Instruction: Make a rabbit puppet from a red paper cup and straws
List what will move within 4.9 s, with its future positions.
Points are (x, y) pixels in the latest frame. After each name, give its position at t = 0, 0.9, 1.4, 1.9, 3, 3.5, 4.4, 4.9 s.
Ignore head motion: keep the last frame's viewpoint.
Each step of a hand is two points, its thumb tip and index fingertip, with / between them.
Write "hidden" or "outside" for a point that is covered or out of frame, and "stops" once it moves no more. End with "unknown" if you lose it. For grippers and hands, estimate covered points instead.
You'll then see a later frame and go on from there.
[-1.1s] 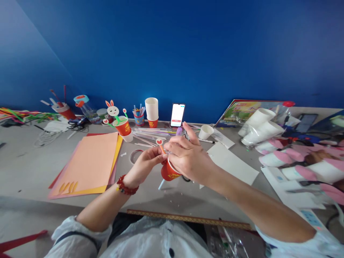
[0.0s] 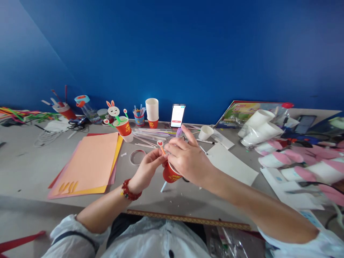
red paper cup rabbit puppet with straw arms: (171, 172) (173, 171) (172, 170) (172, 171) (172, 176) (172, 176) (174, 175) (169, 163)
left hand: (168, 155)/(166, 159) (162, 151)/(165, 155) (162, 150)/(161, 158) (161, 152)/(160, 155) (166, 154)/(163, 163) (167, 158)/(166, 161) (173, 174)/(172, 158) (165, 161)/(164, 149)
right hand: (169, 153)/(166, 158) (172, 152)/(172, 159) (171, 152)/(170, 159) (170, 152)/(171, 159) (168, 154)/(165, 159) (169, 154)/(171, 160) (172, 153)/(174, 160) (197, 165)/(198, 164)

